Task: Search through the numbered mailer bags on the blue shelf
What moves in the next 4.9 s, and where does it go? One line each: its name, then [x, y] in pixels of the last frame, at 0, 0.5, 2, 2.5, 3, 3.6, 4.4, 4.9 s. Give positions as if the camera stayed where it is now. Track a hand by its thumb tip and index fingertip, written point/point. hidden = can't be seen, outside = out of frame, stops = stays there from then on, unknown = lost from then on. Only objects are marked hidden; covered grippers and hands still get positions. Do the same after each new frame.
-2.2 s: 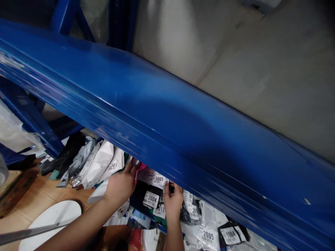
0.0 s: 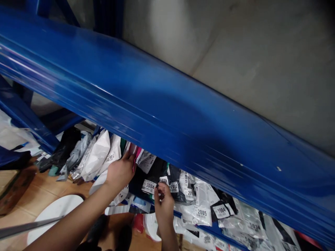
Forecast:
grey mailer bag 3005: [147, 162] [146, 161] [146, 161] [145, 158] [143, 157] [143, 157] [139, 156] [138, 155]
black mailer bag 3004: [146, 181] [146, 181] [146, 180] [147, 170] [144, 166] [142, 164] [140, 164] [139, 164]
translucent mailer bag 2017: hidden hidden hidden [148, 183] [148, 183] [150, 176] stops
left hand: [134, 160]/[133, 158] [134, 160]/[132, 158] [133, 160]/[133, 157] [135, 161]/[134, 159] [140, 168]/[134, 156] [134, 163]/[133, 158] stops
right hand: [157, 188]/[157, 184] [157, 187]/[157, 183] [161, 188]/[159, 181] [159, 167]/[153, 161] [165, 158]/[148, 152] [156, 182]/[156, 180] [155, 191]/[154, 186] [154, 192]/[155, 187]

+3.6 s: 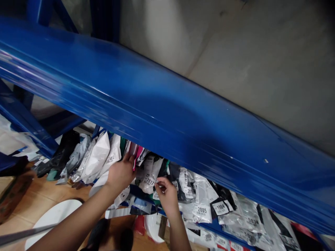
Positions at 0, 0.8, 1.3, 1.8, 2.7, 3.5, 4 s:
magenta mailer bag: [138, 154] [137, 155] [137, 156] [137, 155] [141, 159] [149, 162] [149, 162]
grey mailer bag 3005: [142, 156] [139, 155] [138, 154] [138, 154] [151, 162] stops
black mailer bag 3004: [142, 164] [142, 166] [141, 167] [142, 166] [146, 173] [149, 183] [147, 187]
translucent mailer bag 2017: [150, 176] [150, 176] [150, 176] [150, 176] [150, 176] [150, 176] [139, 208]
left hand: [134, 164]/[133, 159] [133, 163]/[132, 161] [132, 163]/[133, 161] [133, 163]/[132, 163] [135, 173]/[135, 160] [135, 200]/[136, 204] [142, 182]/[142, 186]
right hand: [156, 182]/[156, 180] [155, 191]/[155, 186] [155, 191]/[155, 186] [155, 191]/[155, 186] [149, 169]/[153, 159] [155, 187]/[155, 180] [148, 189]/[143, 186]

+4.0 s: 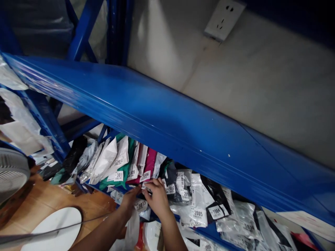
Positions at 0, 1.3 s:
right hand: [147, 190]/[143, 187] [157, 184]/[154, 186]

